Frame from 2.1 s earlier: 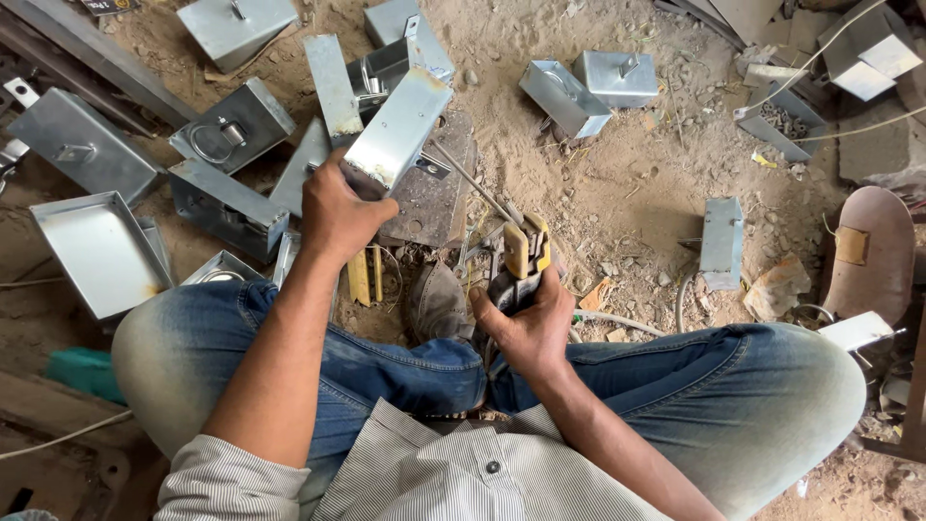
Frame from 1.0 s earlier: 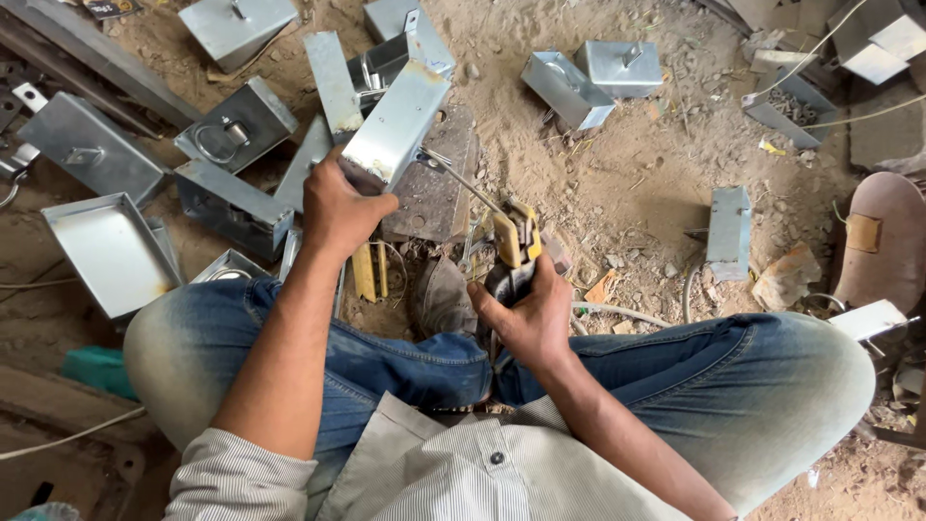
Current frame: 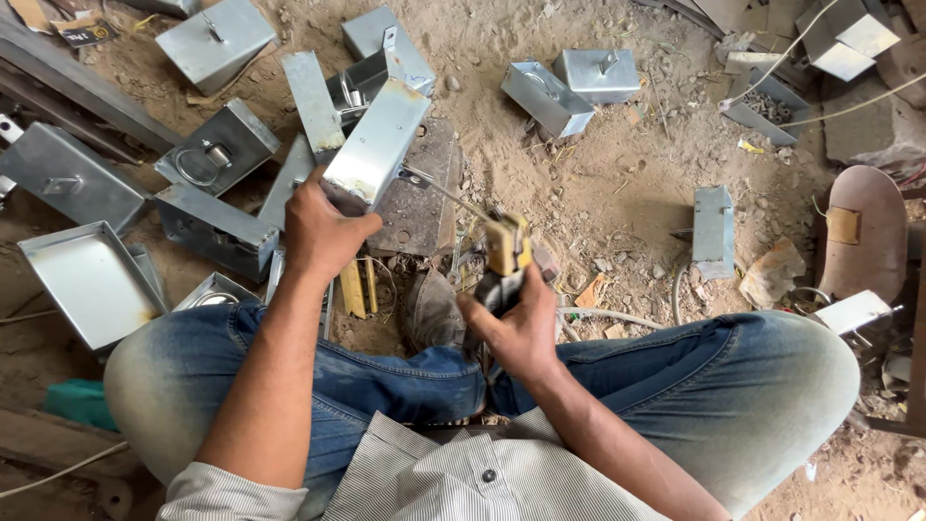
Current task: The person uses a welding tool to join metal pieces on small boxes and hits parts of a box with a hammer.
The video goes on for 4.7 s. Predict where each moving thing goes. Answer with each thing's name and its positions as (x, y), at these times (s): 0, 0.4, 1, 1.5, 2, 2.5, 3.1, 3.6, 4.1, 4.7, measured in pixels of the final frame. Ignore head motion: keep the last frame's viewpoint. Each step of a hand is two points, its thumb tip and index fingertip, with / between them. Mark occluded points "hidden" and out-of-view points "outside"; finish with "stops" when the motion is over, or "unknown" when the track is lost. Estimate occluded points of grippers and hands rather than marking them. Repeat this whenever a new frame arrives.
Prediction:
steel box with latch tab: (376, 145) (376, 142) (372, 153) (386, 156) (387, 155) (388, 154) (385, 166) stops
yellow and black welding electrode holder: (503, 265) (503, 265) (508, 272) (527, 267) (519, 271) (507, 275) (507, 283) (519, 276) (506, 277) (505, 279)
left hand: (372, 219)/(351, 180) (376, 215)/(354, 187) (371, 211)/(361, 183) (378, 222)/(360, 194) (379, 219)/(359, 191) (380, 218)/(360, 188) (376, 203)/(363, 186) (381, 218)/(363, 187) (380, 220)/(362, 189) (380, 220)/(360, 201)
right hand: (465, 299)/(490, 273) (463, 295)/(494, 265) (462, 303)/(492, 265) (481, 297)/(516, 262) (476, 305)/(511, 271) (466, 309)/(498, 279) (468, 319)/(504, 287) (474, 307)/(508, 271) (464, 310)/(498, 277) (464, 313)/(498, 274)

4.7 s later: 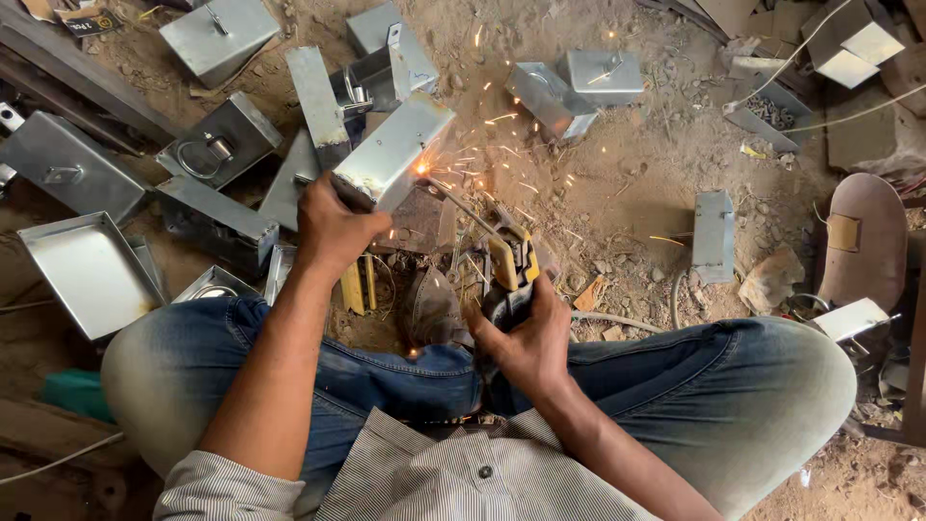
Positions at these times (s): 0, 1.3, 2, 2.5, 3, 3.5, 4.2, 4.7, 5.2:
yellow and black welding electrode holder: (511, 276) (516, 276) (516, 277) (552, 273) (550, 275) (557, 274) (544, 270) (544, 269) (574, 262)
left hand: (386, 213)/(366, 192) (384, 212)/(366, 184) (386, 218)/(361, 196) (385, 212)/(369, 184) (385, 212)/(368, 184) (336, 159)/(348, 154) (294, 151)/(302, 161) (312, 148)/(321, 165) (359, 147)/(341, 136)
right hand: (469, 309)/(504, 272) (471, 307)/(503, 269) (475, 309)/(503, 268) (498, 294)/(536, 271) (494, 300)/(533, 262) (500, 293)/(534, 262) (489, 296)/(524, 256) (488, 295)/(525, 257) (516, 280)/(551, 258)

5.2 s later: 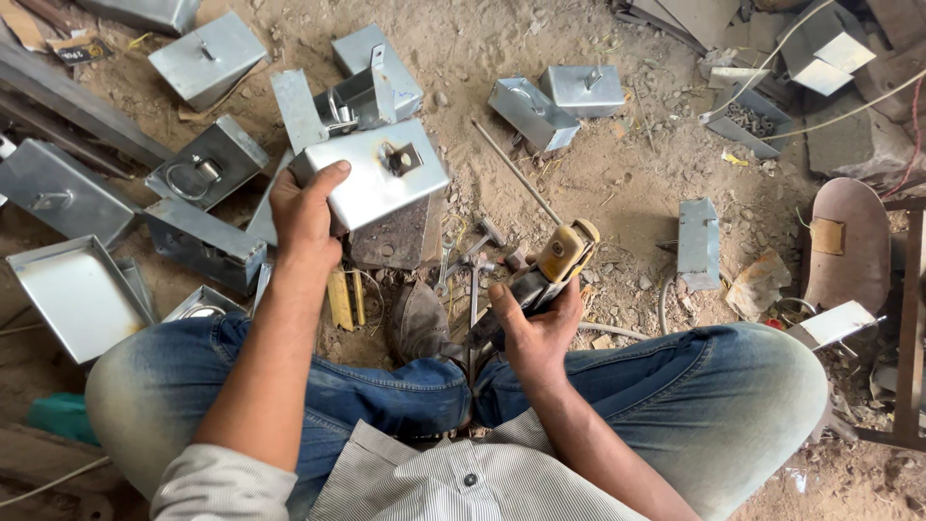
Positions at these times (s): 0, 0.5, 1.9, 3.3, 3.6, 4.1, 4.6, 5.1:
steel box with latch tab: (376, 174) (389, 203) (391, 165) (376, 181) (378, 177) (380, 168) (381, 169) (383, 178)
yellow and black welding electrode holder: (553, 268) (573, 260) (613, 273) (584, 384) (561, 285) (563, 286) (539, 380) (539, 380)
metal-handled ball-peen hammer: (475, 294) (475, 294) (475, 294) (475, 294) (475, 294) (475, 294) (475, 294) (465, 310)
left hand: (342, 167)/(325, 158) (397, 244)/(374, 204) (285, 179)/(330, 151) (298, 167)/(322, 186) (324, 173)/(338, 166) (327, 163)/(335, 154) (329, 159)/(356, 170) (313, 142)/(339, 146)
right hand: (497, 288)/(531, 265) (506, 282)/(539, 260) (546, 266)/(577, 252) (595, 234)/(590, 242) (571, 228)/(550, 243) (601, 271)/(596, 285) (464, 308)/(482, 296) (463, 305)/(488, 298)

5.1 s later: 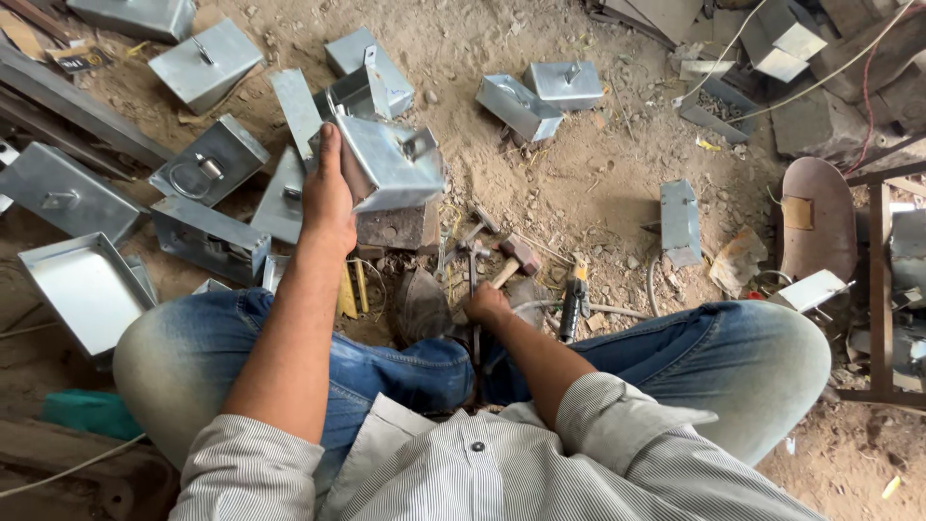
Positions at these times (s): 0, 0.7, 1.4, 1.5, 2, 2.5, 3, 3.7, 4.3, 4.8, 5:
steel box with latch tab: (388, 164) (380, 160) (378, 160) (378, 164) (377, 161) (369, 164) (371, 163) (367, 168) (370, 165) (378, 150) (384, 152)
metal-handled ball-peen hammer: (473, 284) (595, 112) (465, 168) (492, 121) (483, 157) (501, 152) (486, 137) (472, 161) (490, 157) (503, 146) (491, 153)
left hand: (323, 128)/(344, 135) (333, 121)/(349, 155) (306, 124)/(336, 153) (309, 128)/(339, 162) (299, 134)/(333, 157) (278, 139)/(314, 152) (288, 136)/(323, 161) (281, 141)/(321, 162) (285, 144)/(327, 167) (334, 141)/(355, 141) (378, 162)/(386, 154)
right hand: (463, 292)/(486, 285) (568, 159)/(551, 167) (508, 210)/(502, 246) (540, 186)/(527, 232) (518, 199)/(512, 237) (518, 201)/(511, 230) (516, 186)/(505, 226) (505, 204)/(499, 242) (513, 202)/(509, 239) (495, 228)/(509, 250) (503, 230)/(502, 259)

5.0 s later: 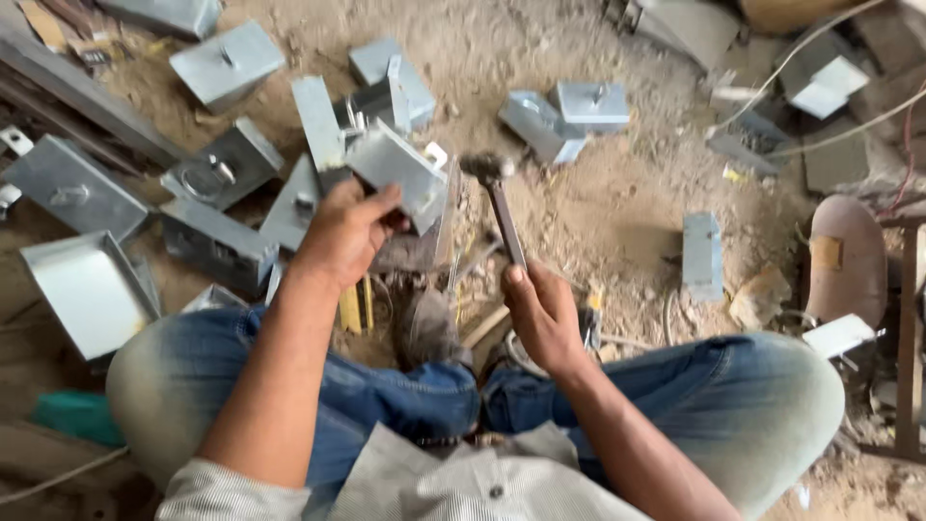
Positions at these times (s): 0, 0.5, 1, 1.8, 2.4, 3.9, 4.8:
metal-handled ball-peen hammer: (502, 214) (470, 215) (464, 219) (467, 223) (424, 224) (516, 201) (471, 283)
left hand: (390, 184)/(398, 176) (365, 193)/(373, 204) (378, 196)/(377, 208) (385, 246)/(373, 242) (391, 169)/(362, 164) (317, 174)/(343, 178) (355, 167)/(360, 177)
right hand: (512, 262)/(509, 290) (496, 265)/(499, 298) (491, 266)/(490, 299) (494, 271)/(492, 304) (471, 262)/(459, 293) (505, 259)/(507, 282) (466, 308)/(469, 315)

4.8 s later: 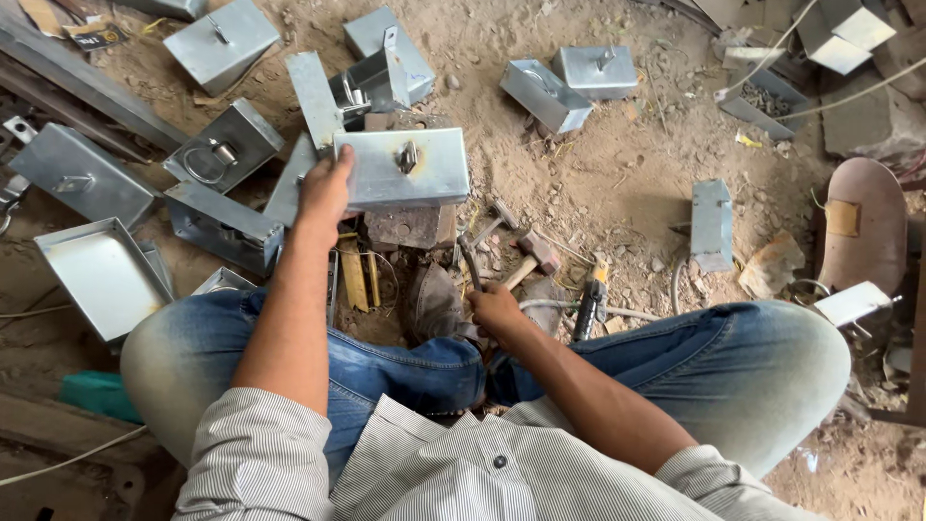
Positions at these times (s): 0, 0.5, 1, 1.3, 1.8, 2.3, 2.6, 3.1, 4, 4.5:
yellow and black welding electrode holder: (592, 298) (592, 298) (592, 298) (592, 298) (588, 295) (634, 245) (595, 203) (559, 226) (546, 253) (534, 249)
left hand: (349, 151)/(355, 160) (351, 165)/(354, 157) (328, 159)/(327, 155) (292, 145)/(296, 142) (280, 137)/(287, 132) (297, 139)/(306, 139) (556, 284)/(545, 231) (566, 327)/(569, 238) (522, 340)/(522, 290) (518, 338)/(516, 291)
right hand: (469, 292)/(472, 298) (469, 304)/(484, 277) (484, 264)/(497, 250) (591, 251)/(614, 250) (581, 273)/(598, 291) (639, 220)/(657, 237) (614, 207)/(625, 208) (558, 242)/(575, 239) (510, 286)/(530, 252) (501, 286)/(519, 267)

